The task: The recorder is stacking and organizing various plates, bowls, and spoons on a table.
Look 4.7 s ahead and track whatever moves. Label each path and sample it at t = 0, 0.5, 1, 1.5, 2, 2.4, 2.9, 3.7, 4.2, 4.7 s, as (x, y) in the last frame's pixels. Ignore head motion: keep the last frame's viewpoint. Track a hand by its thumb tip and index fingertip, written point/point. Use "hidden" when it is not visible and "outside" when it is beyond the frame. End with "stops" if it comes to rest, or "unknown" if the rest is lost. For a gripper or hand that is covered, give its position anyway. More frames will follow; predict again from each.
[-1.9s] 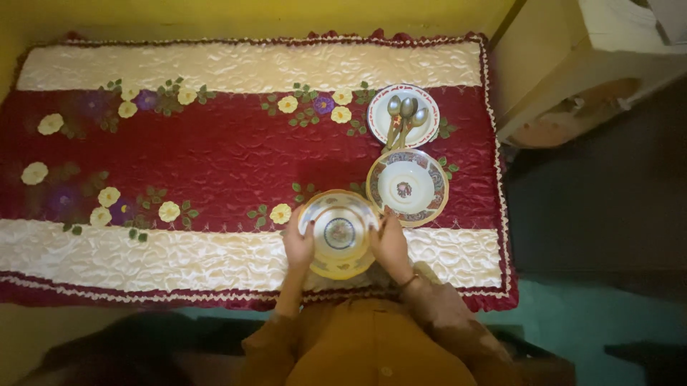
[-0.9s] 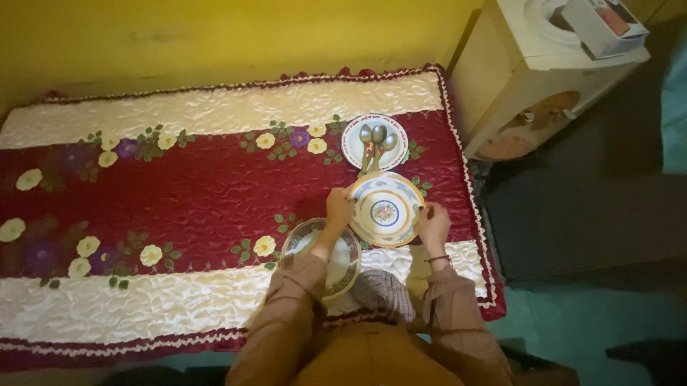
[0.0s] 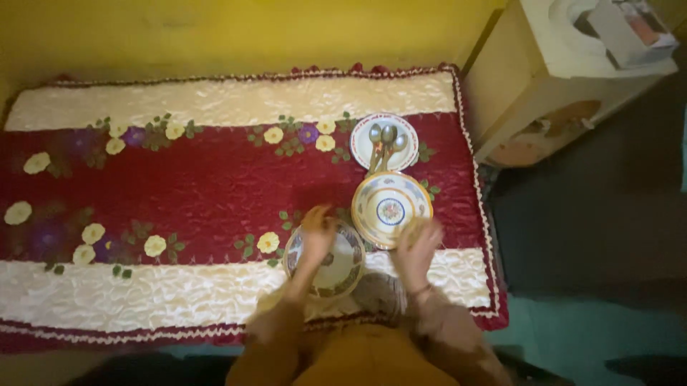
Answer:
bowl with dark patterned rim: (325, 257) (323, 248) (323, 252) (323, 249) (347, 226) (396, 203) (394, 203) (380, 203) stops
bowl with dark patterned rim: hidden hidden hidden hidden hidden (328, 248) (328, 248) (320, 248) (317, 248) (309, 242)
left hand: (334, 219)/(328, 205) (299, 242)/(283, 227) (298, 249)/(286, 230) (294, 243)/(284, 227) (320, 214)/(308, 200) (364, 190)/(364, 173) (361, 188)/(366, 177) (289, 248)/(282, 234) (293, 252)/(278, 233) (287, 245)/(271, 228)
right hand: (405, 229)/(426, 217) (351, 250)/(357, 229) (344, 254)/(358, 228) (348, 251)/(360, 227) (379, 218)/(391, 212) (423, 203)/(435, 196) (421, 203)/(434, 192) (345, 259)/(355, 259) (340, 255)/(351, 240) (333, 244)/(341, 229)

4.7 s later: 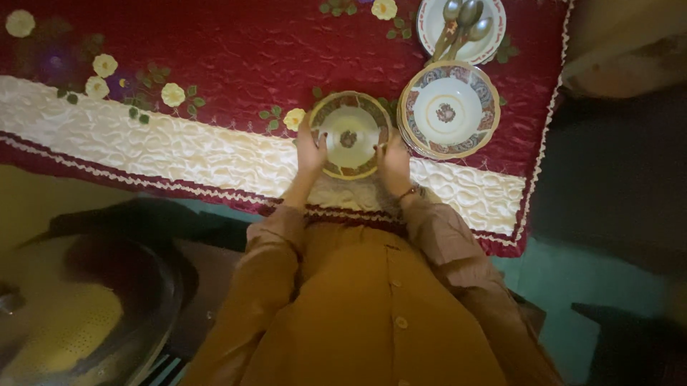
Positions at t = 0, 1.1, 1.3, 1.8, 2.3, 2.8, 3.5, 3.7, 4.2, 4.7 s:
bowl with dark patterned rim: (349, 135) (344, 121) (363, 116) (464, 110) (470, 114) (471, 113) (455, 109) stops
orange-rimmed bowls with blue pattern: hidden hidden hidden (362, 134) (362, 134) (362, 134) (356, 138) (351, 133) (342, 127) (380, 116)
left hand: (322, 134)/(308, 110) (313, 116)/(305, 94) (326, 110)/(320, 87) (420, 88)/(424, 70) (434, 96)/(436, 83) (430, 94)/(435, 77) (322, 123)/(315, 107) (316, 126)/(310, 107) (312, 133)/(298, 119) (333, 119)/(329, 103)
right hand: (376, 143)/(388, 128) (366, 135)/(393, 106) (394, 126)/(419, 103) (502, 114)/(515, 102) (508, 119)/(520, 111) (497, 120)/(520, 108) (382, 162)/(393, 147) (367, 156)/(386, 134) (368, 145)/(385, 124) (415, 133)/(437, 116)

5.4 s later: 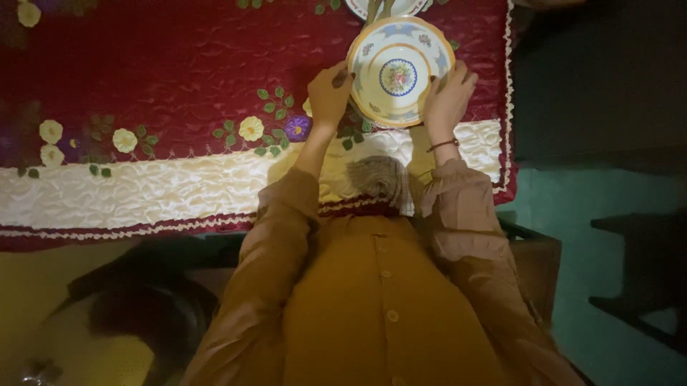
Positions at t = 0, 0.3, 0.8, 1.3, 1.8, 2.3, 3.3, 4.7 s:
orange-rimmed bowls with blue pattern: (399, 73) (402, 72) (388, 85) stops
clear drinking glass: hidden hidden hidden (603, 282) (554, 271) (539, 276) (595, 336) (281, 156)
left hand: (351, 75)/(346, 60) (350, 76)/(339, 57) (506, 171)/(529, 162) (527, 272)/(547, 265) (515, 267)/(536, 261) (515, 280)/(533, 270) (547, 319)/(580, 308) (320, 157)/(275, 134)
right hand: (435, 79)/(458, 61) (435, 79)/(460, 61) (528, 154)/(541, 142) (547, 274)/(564, 283) (536, 257)/(564, 279) (522, 262)/(542, 274) (567, 313)/(592, 323) (291, 131)/(280, 120)

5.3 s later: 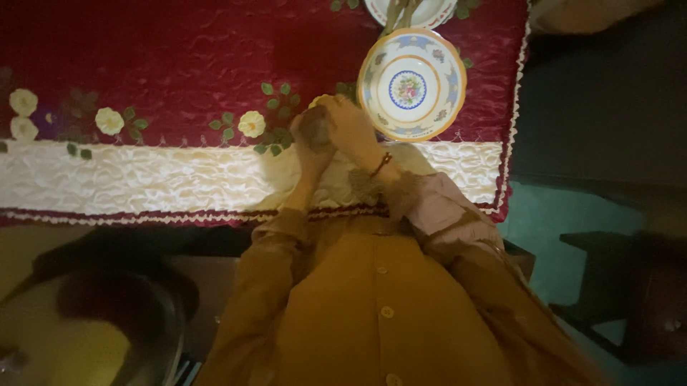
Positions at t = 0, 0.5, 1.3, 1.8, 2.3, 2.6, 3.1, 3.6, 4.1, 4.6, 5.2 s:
orange-rimmed bowls with blue pattern: (410, 85) (410, 85) (410, 85) (410, 85) (410, 85) (410, 85) (410, 85) (391, 93) (410, 112) (412, 32) outside
white red-trimmed bowl with spoons: (410, 11) (410, 11) outside outside outside (272, 13) (270, 36) stops
clear drinking glass: (315, 128) (324, 120) hidden hidden (309, 147) stops
left hand: (340, 134)/(304, 114) (322, 130)/(300, 107) outside outside outside (247, 34)/(221, 24) (257, 21)/(198, 3) (368, 79)/(346, 29) (386, 102)/(390, 97) (381, 21)/(368, 10) outside
right hand: (328, 115)/(319, 101) (339, 102)/(335, 89) (417, 2)/outside (413, 2)/outside outside (307, 30)/(310, 12) (307, 5)/outside (411, 86)/(445, 58) (440, 125)/(438, 110) (449, 48)/(448, 29) outside

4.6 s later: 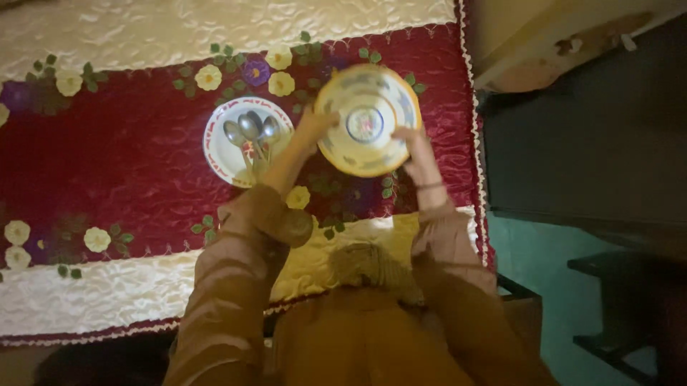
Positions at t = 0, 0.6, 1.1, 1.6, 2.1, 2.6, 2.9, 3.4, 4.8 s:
orange-rimmed bowls with blue pattern: (366, 121) (349, 88) (341, 91) stops
white red-trimmed bowl with spoons: (248, 140) (248, 140) (248, 140) (231, 159) (238, 171) (253, 164) (330, 190) (370, 219) (347, 226)
clear drinking glass: (295, 227) (295, 227) (295, 227) (295, 227) (295, 227) (295, 227) (295, 227) (295, 227) (290, 243)
left hand: (338, 117)/(327, 110) (322, 87)/(325, 81) (280, 109)/(271, 91) (214, 197)/(182, 193) (216, 192)/(208, 187) (226, 199)/(219, 188) (299, 218)/(289, 199) (345, 238)/(339, 227) (305, 266)/(274, 243)
right hand: (394, 134)/(391, 119) (376, 89)/(372, 83) (368, 122)/(352, 119) (272, 181)/(278, 168) (267, 183)/(278, 166) (298, 182)/(304, 155) (368, 212)/(372, 187) (400, 233)/(408, 214) (279, 290)/(279, 245)

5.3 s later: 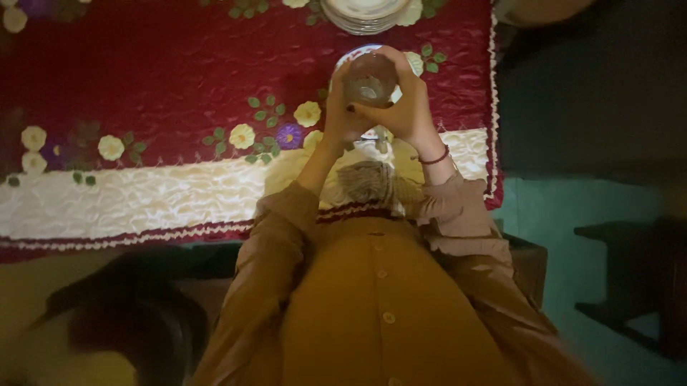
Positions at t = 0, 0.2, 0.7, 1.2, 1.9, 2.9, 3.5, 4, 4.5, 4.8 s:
clear drinking glass: (370, 80) (384, 81) (385, 82) (384, 80) (395, 69) (433, 14) outside outside stops
clear drinking glass: hidden hidden hidden hidden (361, 84) (373, 92) (369, 101) (373, 93) (377, 99) (389, 83)
left hand: (388, 109)/(352, 60) (399, 113)/(369, 60) (395, 114)/(374, 64) (388, 107)/(373, 59) (375, 102)/(359, 62) (388, 117)/(364, 67) (385, 122)/(359, 72) (389, 118)/(360, 63) (389, 120)/(365, 74) (392, 124)/(361, 75)
right hand: (353, 105)/(374, 50) (369, 107)/(393, 52) (388, 106)/(387, 96) (385, 109)/(380, 99) (383, 95)/(382, 83) (438, 7)/outside (422, 5)/outside (373, 104)/(371, 90) (383, 100)/(389, 84) (371, 107)/(397, 68)

